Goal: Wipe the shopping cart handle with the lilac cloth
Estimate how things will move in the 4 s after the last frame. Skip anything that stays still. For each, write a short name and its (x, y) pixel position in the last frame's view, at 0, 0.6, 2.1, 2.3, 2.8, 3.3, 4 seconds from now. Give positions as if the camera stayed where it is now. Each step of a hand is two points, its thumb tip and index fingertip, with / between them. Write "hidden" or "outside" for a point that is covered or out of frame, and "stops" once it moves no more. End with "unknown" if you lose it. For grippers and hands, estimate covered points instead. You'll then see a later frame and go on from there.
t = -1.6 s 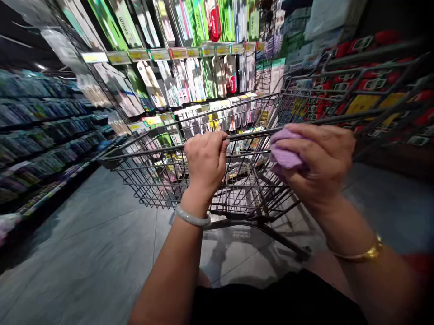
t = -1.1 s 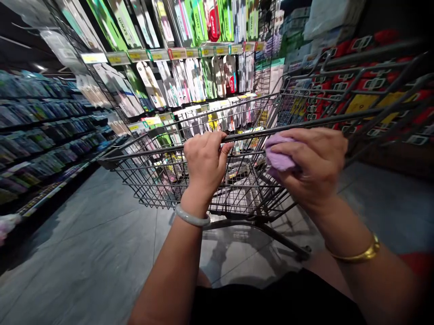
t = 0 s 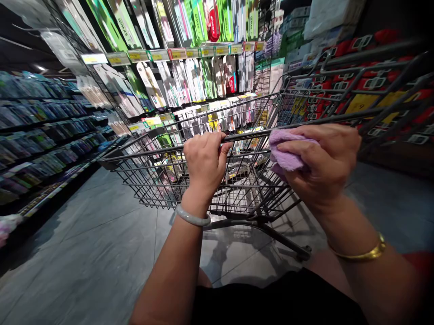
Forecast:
lilac cloth: (288, 152) (306, 144) (283, 152) (269, 160) (245, 172) (249, 178) (225, 196)
black wire shopping cart: (244, 167) (246, 168) (244, 167) (243, 170) (234, 178) (229, 172) (225, 166)
left hand: (232, 143)/(226, 141) (233, 142)/(226, 141) (234, 144)/(226, 141) (234, 148)/(228, 137) (232, 156)/(227, 131) (219, 139)/(208, 153) (217, 138)/(215, 148)
right hand: (279, 157)/(281, 147) (290, 150)/(298, 137) (271, 161)/(273, 152) (265, 163)/(265, 155) (247, 174)/(244, 169) (246, 183)/(243, 179) (225, 201)/(222, 200)

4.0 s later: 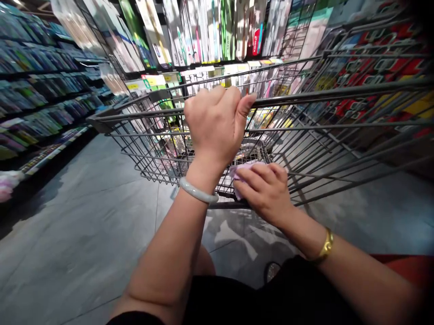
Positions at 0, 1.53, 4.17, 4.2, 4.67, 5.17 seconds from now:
lilac cloth: (242, 178) (254, 174) (270, 147) (265, 152) (226, 143) (244, 117)
black wire shopping cart: (254, 140) (236, 157) (238, 162) (236, 162) (211, 153) (214, 149)
left hand: (256, 93)/(240, 114) (258, 95)/(240, 106) (246, 95)/(241, 109) (246, 96)/(241, 109) (197, 90)/(198, 115) (192, 93)/(195, 124)
right hand: (241, 183)/(237, 182) (249, 185)/(245, 182) (262, 158)/(259, 151) (262, 158)/(259, 151) (229, 147)/(223, 138) (230, 135)/(227, 122)

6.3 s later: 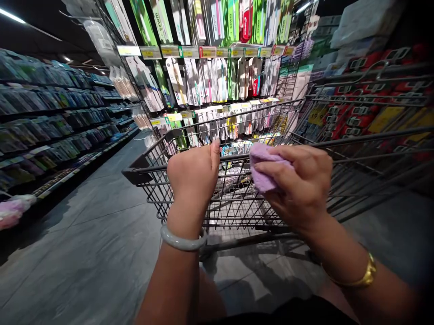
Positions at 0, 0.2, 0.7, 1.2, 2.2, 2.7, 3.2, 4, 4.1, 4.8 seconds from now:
lilac cloth: (264, 168) (249, 178) (288, 182) (271, 180) (252, 177) (243, 175) (228, 181) (255, 181) (246, 188) (252, 184)
black wire shopping cart: (244, 181) (238, 186) (255, 201) (264, 195) (289, 165) (273, 159) (269, 160) (277, 159) (280, 163) (283, 162)
left hand: (219, 143)/(212, 165) (224, 144)/(215, 166) (246, 161)/(227, 184) (258, 156)/(241, 176) (249, 140)/(241, 153) (215, 140)/(213, 160) (222, 142)/(217, 158) stops
right hand: (259, 178)/(259, 167) (252, 183)/(250, 177) (276, 187)/(285, 173) unknown

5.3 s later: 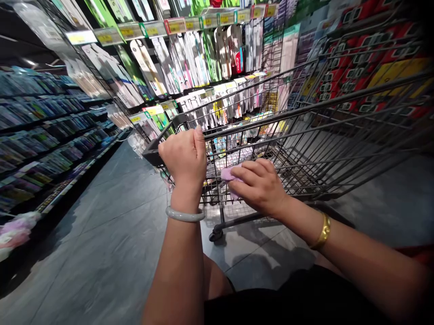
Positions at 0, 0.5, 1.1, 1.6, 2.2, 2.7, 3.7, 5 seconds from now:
lilac cloth: (229, 177) (244, 166) (243, 171) (270, 154) (283, 143) (317, 126) (425, 82) hidden
black wire shopping cart: (264, 144) (264, 139) (265, 144) (246, 160) (248, 162) (247, 162) (247, 172) (210, 184)
left hand: (198, 129)/(196, 151) (197, 130)/(196, 152) (186, 132)/(186, 156) (158, 141)/(165, 162) (219, 128)/(213, 152) (191, 130)/(190, 156) (253, 126)/(227, 151) (264, 110)/(235, 156)
right hand: (233, 188)/(230, 185) (242, 177)/(239, 172) (251, 175)/(249, 171) (271, 162)/(270, 156) (283, 151)/(283, 141) (322, 131)/(328, 117) (419, 91)/(432, 55) unknown

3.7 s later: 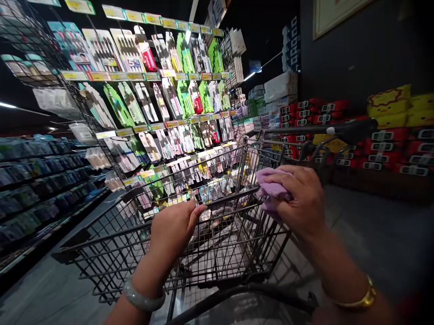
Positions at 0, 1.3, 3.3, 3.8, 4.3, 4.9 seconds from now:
lilac cloth: (273, 188) (273, 187) (257, 176) (323, 134) (311, 140) (295, 148)
black wire shopping cart: (200, 239) (164, 255) (156, 259) (156, 245) (149, 239) (157, 226)
left hand: (203, 205)/(190, 220) (197, 206)/(189, 229) (247, 187)/(229, 193) (287, 150)/(273, 199) (271, 159)/(269, 205) (264, 168)/(271, 212)
right hand: (275, 190)/(268, 179) (262, 202)/(261, 196) (257, 178)/(259, 173) (315, 129)/(308, 134) unknown

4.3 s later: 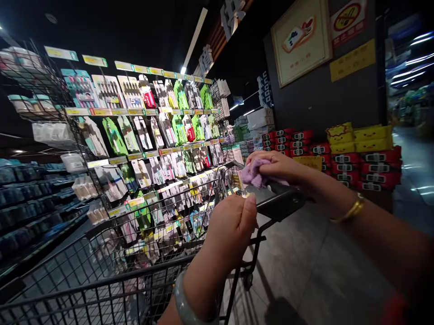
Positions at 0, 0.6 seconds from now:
lilac cloth: (280, 178) (271, 184)
black wire shopping cart: (166, 266) (174, 253)
left hand: (255, 195)/(257, 229) (250, 203)/(258, 235)

